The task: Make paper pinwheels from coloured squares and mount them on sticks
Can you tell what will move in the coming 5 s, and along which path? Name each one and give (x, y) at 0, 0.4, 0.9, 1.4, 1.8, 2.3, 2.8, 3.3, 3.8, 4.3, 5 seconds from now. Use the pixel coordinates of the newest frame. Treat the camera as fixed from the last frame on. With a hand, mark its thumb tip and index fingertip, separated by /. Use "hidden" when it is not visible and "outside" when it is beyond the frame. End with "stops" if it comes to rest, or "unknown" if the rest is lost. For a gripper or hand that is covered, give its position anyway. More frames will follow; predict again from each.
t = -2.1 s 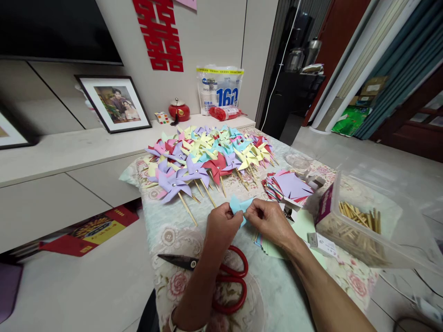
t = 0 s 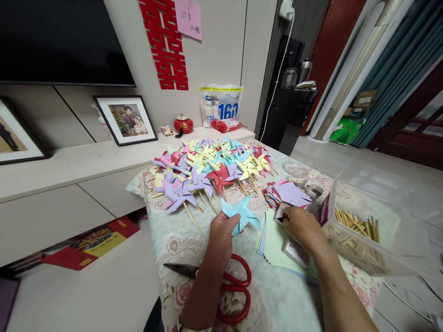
left hand: (243, 214)/(241, 214) (243, 214)/(241, 215) (242, 215)/(241, 215) (241, 214)/(240, 214) (241, 213)/(239, 214) (242, 213)/(240, 211) (247, 213)/(245, 208) (249, 214)/(248, 208) (250, 215)/(248, 210) (250, 217)/(249, 216) (252, 217)/(250, 214)
right hand: (289, 220)/(284, 223) (288, 218)/(285, 222) (290, 214)/(289, 217) (267, 219)/(269, 220) (259, 212)/(263, 216) (265, 208)/(266, 209) (256, 213)/(255, 217) (250, 215)/(249, 217) (252, 214)/(251, 219) (251, 215)/(252, 219) (250, 215)/(255, 204)

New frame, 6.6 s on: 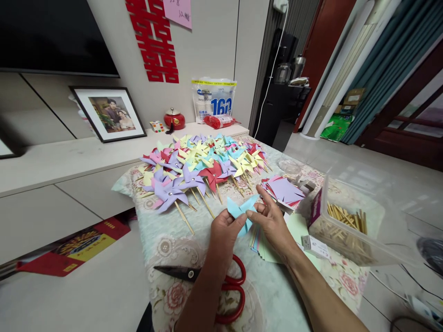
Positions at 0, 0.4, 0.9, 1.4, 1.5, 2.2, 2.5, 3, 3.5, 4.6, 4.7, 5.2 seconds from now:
light blue paper pinwheel: (242, 210) (240, 228) (243, 302) (249, 316) (249, 318) outside outside outside outside hidden hidden hidden
wooden stick: hidden hidden hidden hidden hidden (322, 325) outside outside outside outside outside outside
left hand: (249, 214)/(245, 207) (247, 226)/(241, 217) (250, 307)/(245, 288) (262, 326)/(250, 315) (263, 328)/(250, 319) outside/(246, 322) outside outside outside outside/(242, 325) outside/(243, 330) outside
right hand: (248, 210)/(258, 185) (258, 215)/(258, 197) (344, 202)/(341, 207) (346, 219)/(351, 225) (348, 223)/(349, 226) (308, 288)/(309, 281) outside outside outside unknown

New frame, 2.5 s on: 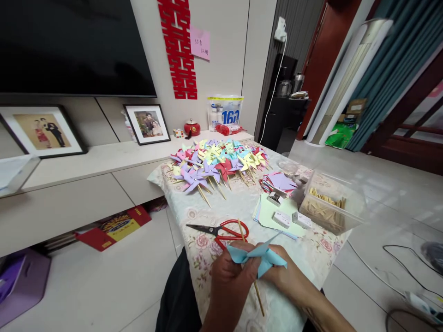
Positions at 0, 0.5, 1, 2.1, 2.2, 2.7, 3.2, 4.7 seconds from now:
light blue paper pinwheel: (257, 255) (266, 260) (266, 260) (263, 311) (263, 311) (272, 278) (283, 270) (276, 268)
wooden stick: (252, 270) (245, 265) (246, 266) (245, 261) (244, 260) (239, 248) (240, 266) (229, 268)
left hand: (260, 256)/(257, 254) (262, 266)/(266, 265) (262, 269)/(265, 262) (237, 231)/(245, 229) (238, 232)/(246, 229) (250, 240)/(247, 236) (260, 253)/(262, 252) (256, 261)/(264, 255)
right hand: (250, 273)/(249, 273) (267, 270)/(268, 265) (268, 259)/(268, 262) (257, 331)/(259, 329) (257, 331)/(260, 330) (277, 278)/(272, 280) (278, 259)/(267, 260) (274, 258)/(265, 262)

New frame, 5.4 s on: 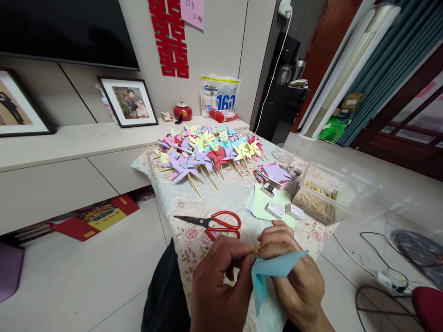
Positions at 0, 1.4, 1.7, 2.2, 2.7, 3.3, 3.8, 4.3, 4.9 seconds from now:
light blue paper pinwheel: (273, 268) (269, 266) (267, 265) (267, 264) (273, 267) (275, 266) (280, 267) (252, 248) (239, 231)
wooden stick: (226, 268) (221, 273) (218, 273) (215, 273) (215, 273) (213, 273) (218, 277) hidden hidden
left hand: (251, 256)/(259, 258) (249, 257)/(257, 254) (244, 260)/(255, 252) (240, 261)/(254, 253) (242, 262)/(256, 253) (243, 266)/(257, 260) (245, 274)/(261, 261) (247, 267)/(252, 253) (244, 233)/(236, 249)
right hand: (270, 253)/(260, 263) (270, 255)/(259, 263) (267, 256)/(259, 262) (267, 257)/(259, 263) (269, 258)/(261, 262) (271, 256)/(261, 256) (275, 254)/(266, 258) (259, 241)/(260, 243) (259, 231)/(247, 218)

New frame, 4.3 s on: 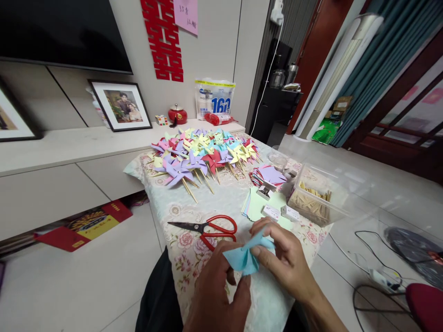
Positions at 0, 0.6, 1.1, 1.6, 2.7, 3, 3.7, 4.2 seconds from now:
light blue paper pinwheel: (248, 255) (234, 237) (236, 237) (237, 238) (225, 232) (225, 232) (231, 214) (224, 219)
wooden stick: hidden hidden hidden hidden (222, 285) (224, 284) (235, 264) (230, 266)
small metal pin: hidden (233, 237) (237, 237) (238, 238) (225, 232) (225, 232) (231, 214) (224, 219)
left hand: (243, 274)/(248, 259) (239, 239)/(231, 256) (240, 240)/(233, 256) (242, 242)/(235, 260) (229, 235)/(226, 239) (228, 235)/(227, 240) (230, 234)/(213, 219) (221, 233)/(219, 235)
right hand: (254, 246)/(255, 249) (254, 237)/(242, 224) (256, 232)/(243, 227) (255, 231)/(243, 232) (247, 251)/(241, 232) (242, 253)/(234, 235) (231, 280)/(235, 294) (227, 288)/(229, 301)

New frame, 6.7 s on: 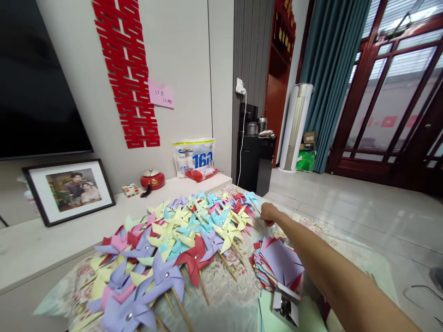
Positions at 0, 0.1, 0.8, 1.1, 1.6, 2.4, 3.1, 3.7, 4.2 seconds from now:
wooden stick: (260, 213) (259, 214) (263, 222) stops
right hand: (257, 222)/(261, 220) (257, 224)/(261, 222) (260, 201)/(262, 201) (302, 294)/(296, 295) outside (289, 277)/(286, 266) unknown

